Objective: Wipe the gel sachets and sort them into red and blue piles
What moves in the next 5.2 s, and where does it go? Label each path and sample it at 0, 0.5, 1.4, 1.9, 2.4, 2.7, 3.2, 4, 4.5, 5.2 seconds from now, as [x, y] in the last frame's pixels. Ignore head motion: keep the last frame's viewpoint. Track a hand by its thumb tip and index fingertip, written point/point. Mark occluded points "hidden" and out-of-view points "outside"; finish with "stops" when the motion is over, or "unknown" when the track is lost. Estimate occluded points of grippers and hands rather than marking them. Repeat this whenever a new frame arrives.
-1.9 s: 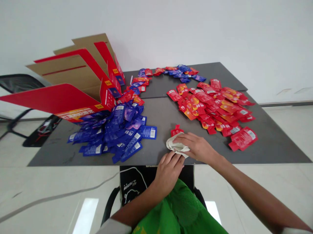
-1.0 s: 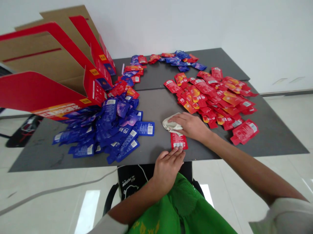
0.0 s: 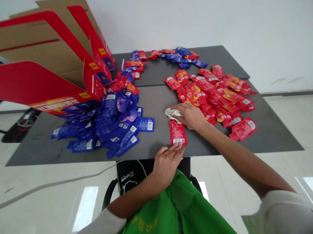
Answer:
white wiping cloth: [174, 114] [208, 135] [209, 144] [214, 135] [177, 120] [180, 111] [178, 113] [211, 142] stops
red gel sachet: [178, 133] [179, 132] [182, 120] [181, 129] [179, 131] [179, 129] [179, 129] [180, 118] [169, 124] [136, 121]
left hand: [182, 156]/[185, 150] [180, 131]/[178, 129] [188, 120]/[190, 121] [185, 160]/[187, 150] [180, 156]/[184, 148] [181, 155]/[184, 148] [183, 156]/[185, 148] [185, 126]/[181, 127] [164, 119]/[165, 136] [134, 118]/[137, 134]
right hand: [173, 114]/[171, 109] [204, 133]/[205, 124] [208, 139]/[207, 132] [210, 131]/[211, 123] [177, 124]/[174, 116] [180, 116]/[177, 106] [178, 115]/[177, 108] [209, 136]/[210, 130] stops

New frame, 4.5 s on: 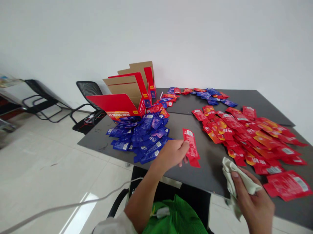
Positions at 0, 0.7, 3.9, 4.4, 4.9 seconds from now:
red gel sachet: [191, 148] [167, 137] hidden hidden hidden
blue gel sachet: hidden hidden hidden [212, 84] [233, 124]
left hand: [188, 142]/[186, 157] [166, 134]/[164, 148] [208, 97]/[206, 94] [214, 90]/[210, 88] [237, 113]/[232, 113]

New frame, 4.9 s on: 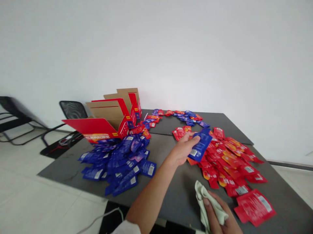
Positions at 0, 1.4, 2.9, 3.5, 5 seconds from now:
white wiping cloth: [207, 204] [197, 194] [179, 176] [184, 170] [217, 218]
blue gel sachet: [200, 146] [175, 190] [174, 192] [175, 189] [169, 199]
left hand: [200, 135]/[199, 135] [170, 228]/[176, 217] [168, 220]/[176, 215] [171, 221]/[176, 217] [172, 221]/[175, 226]
right hand: [205, 203]/[207, 193] [193, 191]/[197, 180] [178, 179]/[179, 167] [182, 169]/[184, 162] [214, 207]/[219, 201]

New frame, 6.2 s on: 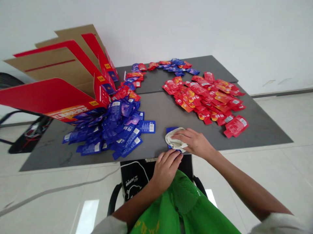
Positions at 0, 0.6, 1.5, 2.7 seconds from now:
white wiping cloth: [176, 140] [175, 146] [172, 137] [205, 141]
left hand: [180, 161]/[183, 155] [176, 160]/[181, 158] [176, 159]/[181, 157] [164, 137]/[169, 136]
right hand: [180, 143]/[172, 137] [181, 147]/[172, 140] [174, 141]/[168, 133] [204, 137]/[204, 130]

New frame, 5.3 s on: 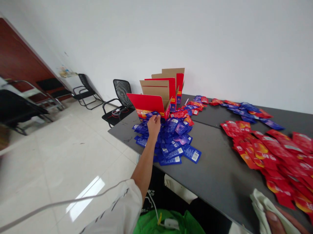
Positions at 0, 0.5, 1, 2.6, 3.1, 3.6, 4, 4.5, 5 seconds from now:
blue gel sachet: hidden hidden hidden hidden [250, 107] [312, 131] [229, 179] [224, 178] [223, 176]
left hand: [159, 115]/[160, 120] [165, 120]/[164, 124] [249, 160]/[242, 178] [250, 120]/[249, 116] [257, 114]/[254, 110] [299, 120]/[291, 129] [232, 172]/[224, 169] [220, 181]/[218, 168] [247, 230]/[245, 204]

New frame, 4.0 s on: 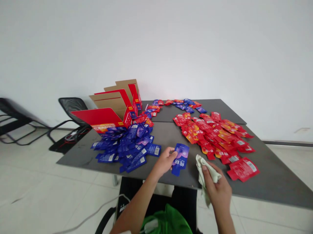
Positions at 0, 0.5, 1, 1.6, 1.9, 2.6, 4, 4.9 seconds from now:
white wiping cloth: [206, 175] [206, 173] [206, 174] [206, 168] [172, 162] [172, 161] [176, 154] [206, 179]
left hand: [179, 151]/[177, 152] [175, 162]/[174, 153] [195, 189]/[192, 171] [177, 187]/[180, 179] [178, 187]/[179, 178] [177, 186]/[179, 179] [177, 185]/[179, 180] [181, 159]/[178, 146]
right hand: [204, 168]/[206, 164] [204, 166]/[208, 163] [204, 166]/[207, 164] [201, 160]/[204, 156] [176, 166]/[170, 159] [173, 165]/[170, 158] [175, 158]/[173, 150] [203, 174]/[206, 169]

